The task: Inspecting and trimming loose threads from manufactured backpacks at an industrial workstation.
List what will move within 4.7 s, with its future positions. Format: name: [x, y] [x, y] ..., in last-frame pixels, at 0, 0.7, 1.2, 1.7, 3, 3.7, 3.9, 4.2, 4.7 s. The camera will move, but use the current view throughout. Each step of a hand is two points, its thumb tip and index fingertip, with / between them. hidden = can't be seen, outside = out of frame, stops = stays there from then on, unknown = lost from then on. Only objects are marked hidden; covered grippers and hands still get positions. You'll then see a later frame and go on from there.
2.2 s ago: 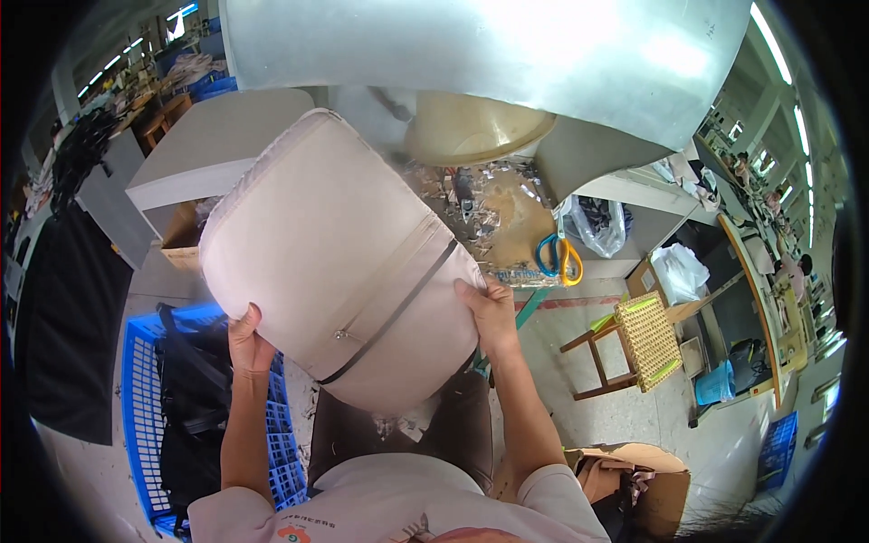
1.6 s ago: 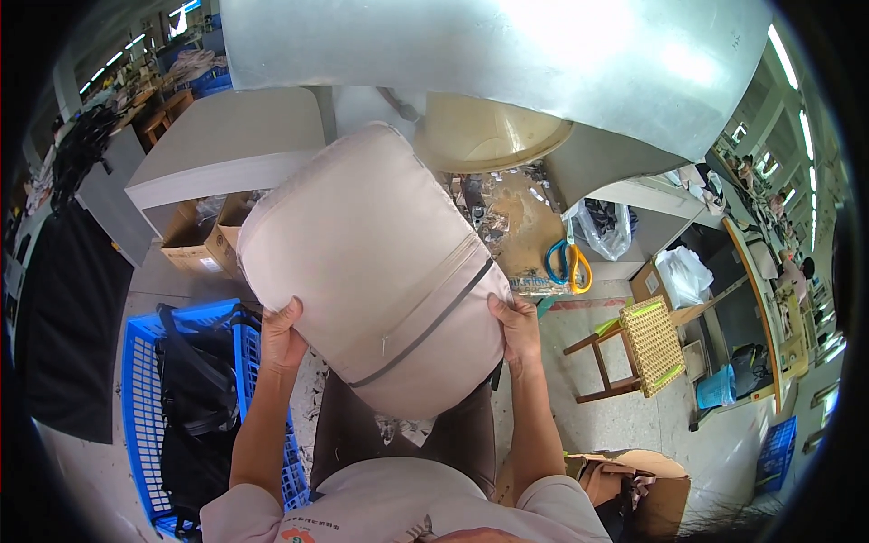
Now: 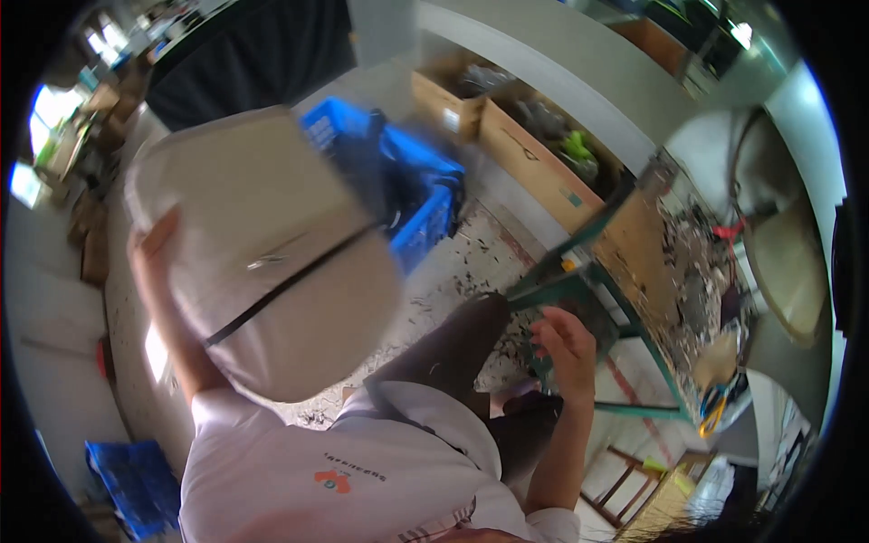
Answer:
beige and black backpack panel: hidden outside outside outside [705, 440] [723, 375] [633, 357] [691, 353] [802, 360]
left hand: [164, 223]/[162, 215] [481, 319]/[499, 298] [507, 364]/[535, 350] [490, 350]/[511, 332] [558, 259]/[561, 245] [570, 238]/[580, 226] [491, 304]/[510, 276] [551, 236]/[562, 216] [668, 208]/[680, 202]
right hand: [547, 329]/[546, 311] outside outside outside [638, 415]/[650, 397] [646, 379]/[654, 361] [590, 405]/[593, 390] [640, 410]/[667, 390] [668, 329]/[668, 323]

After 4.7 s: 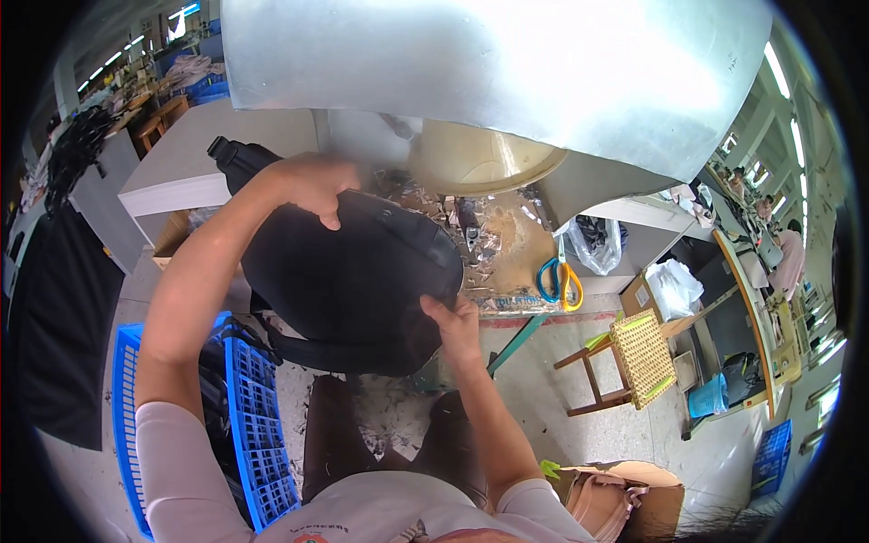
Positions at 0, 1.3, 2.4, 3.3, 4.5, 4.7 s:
beige and black backpack panel: [353, 278] [216, 422] [396, 319] [408, 327] [197, 350] [258, 314]
left hand: [328, 229]/[339, 212] [206, 388]/[198, 385] [327, 259]/[320, 246] [359, 274]/[356, 260] [108, 384]/[108, 353] [159, 367]/[164, 335]
right hand: [425, 299]/[425, 293] [245, 491]/[225, 420] [502, 343]/[501, 315] [520, 361]/[519, 337] [333, 467]/[323, 447] [397, 387]/[395, 379]

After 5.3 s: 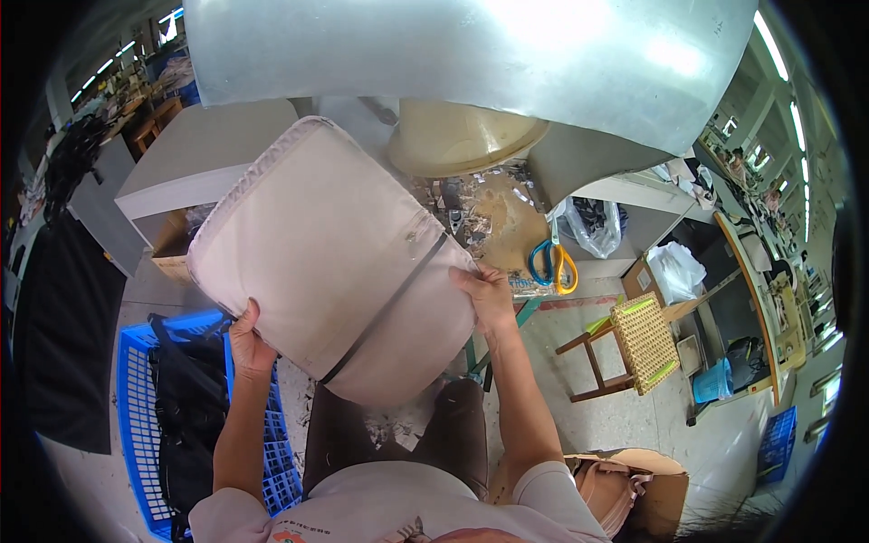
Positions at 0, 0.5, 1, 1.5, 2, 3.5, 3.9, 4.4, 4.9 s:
beige and black backpack panel: [333, 265] [353, 278] [332, 311] [124, 457] hidden hidden hidden hidden hidden
pink backpack panel: [607, 494] [607, 494] [607, 494] [607, 494] [607, 494] [402, 406] [320, 302] [326, 270] [329, 309]
left hand: [249, 302]/[258, 282] [270, 318]/[280, 296] [264, 345]/[265, 326] [80, 451]/[76, 453] [295, 391]/[298, 373] [251, 339]/[243, 316] [210, 263]/[193, 240] [222, 246]/[209, 228] [233, 312]/[223, 289]
right hand: [453, 274]/[451, 266] [474, 295]/[474, 290] [462, 325]/[459, 316] [430, 403]/[428, 394] outside [482, 440]/[483, 427] [422, 321]/[418, 316] [425, 287]/[423, 287] [423, 343]/[429, 338]

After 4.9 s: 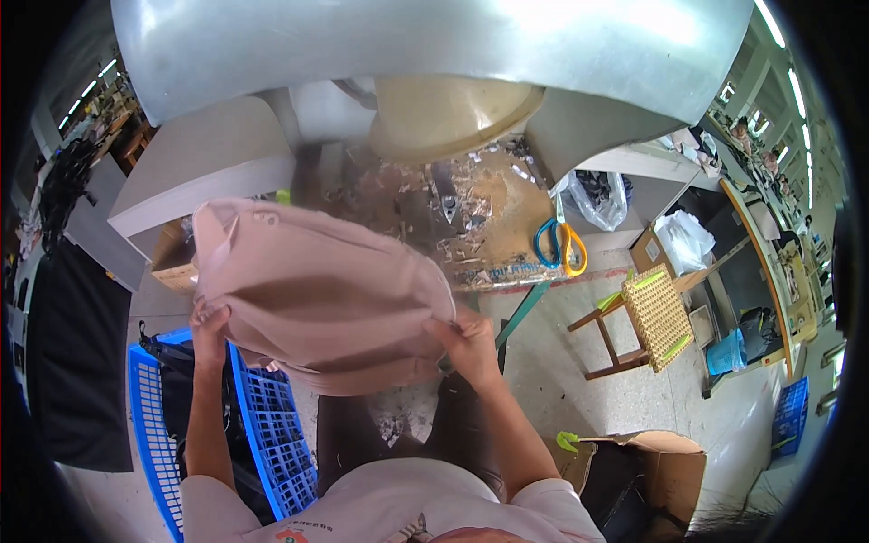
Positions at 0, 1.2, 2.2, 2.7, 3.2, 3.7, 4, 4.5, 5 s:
pink backpack panel: [323, 299] [290, 351] [287, 348] [287, 357] [285, 365] [287, 366] [284, 368] [283, 374] [297, 394]
blue and yellow scissors: [559, 238] [565, 230] [570, 256] [462, 356] [459, 366] [457, 370] [457, 368] [450, 368] [429, 362]
left hand: [229, 313]/[216, 291] [189, 378]/[172, 344] [179, 376]/[170, 339] [175, 375]/[165, 337] [174, 379]/[165, 342] [177, 380]/[167, 343] [176, 381]/[166, 345] [177, 384]/[170, 350] [195, 390]/[184, 353]
right hand: [426, 326]/[432, 320] [558, 223]/[562, 221] [565, 259]/[581, 251] [445, 382]/[462, 324] [442, 398]/[451, 331] [442, 395]/[451, 345] [442, 390]/[454, 338] [442, 389]/[450, 345] [431, 389]/[432, 329]

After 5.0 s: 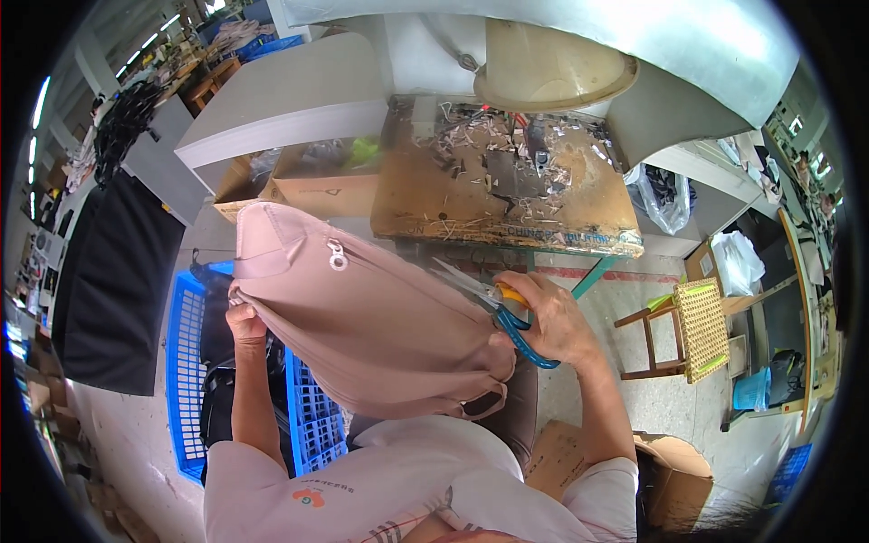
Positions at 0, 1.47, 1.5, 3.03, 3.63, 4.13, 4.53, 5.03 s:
pink backpack panel: [364, 323] [405, 299] [405, 306] [404, 252] [393, 207] [407, 200] [418, 287] [414, 271]
blue and yellow scissors: [502, 307] [558, 255] [537, 261] [587, 206] stops
left hand: [249, 313]/[245, 276] [297, 284]/[289, 243] [301, 287]/[294, 246] [275, 238]/[283, 198] [258, 205]/[264, 172] [274, 195]/[281, 159] [292, 301]/[287, 272] [343, 276]/[341, 256]
right hand: [496, 338]/[507, 279] [545, 293]/[560, 235] [522, 299]/[535, 235] [586, 221]/[598, 208] [516, 221]/[514, 220] [532, 225]/[530, 226] [528, 279]/[523, 277] [489, 231]/[514, 169]

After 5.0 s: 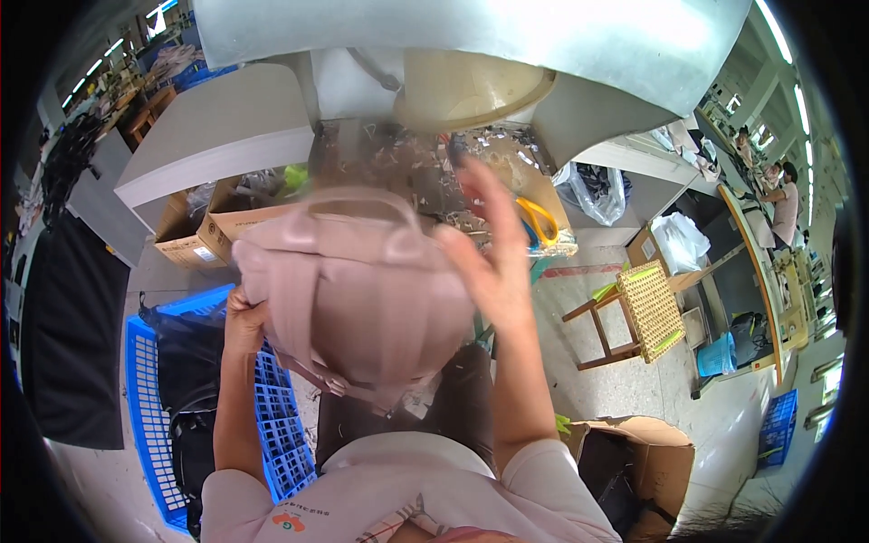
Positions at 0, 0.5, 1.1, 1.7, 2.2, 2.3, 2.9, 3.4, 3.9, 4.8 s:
pink backpack panel: [356, 299] [375, 268] [383, 278] [262, 347] [305, 299] [324, 293] [385, 265] [394, 265] [395, 282] [212, 315]
left hand: [287, 310]/[284, 290] [299, 254]/[300, 245] [309, 258]/[311, 247] [166, 233]/[220, 183] [272, 201]/[274, 181] [280, 191]/[281, 175] [343, 156]/[321, 156] [362, 171]/[340, 166] [369, 192]/[346, 172] [119, 338]/[130, 304]
right hand: [420, 257]/[441, 193] [449, 292]/[445, 287] [455, 313]/[450, 311] [339, 320]/[325, 315] [407, 333]/[369, 318] [426, 366]/[398, 334] [473, 290]/[466, 285] [480, 300]/[473, 297] [489, 323]/[483, 319] [342, 422]/[338, 407]

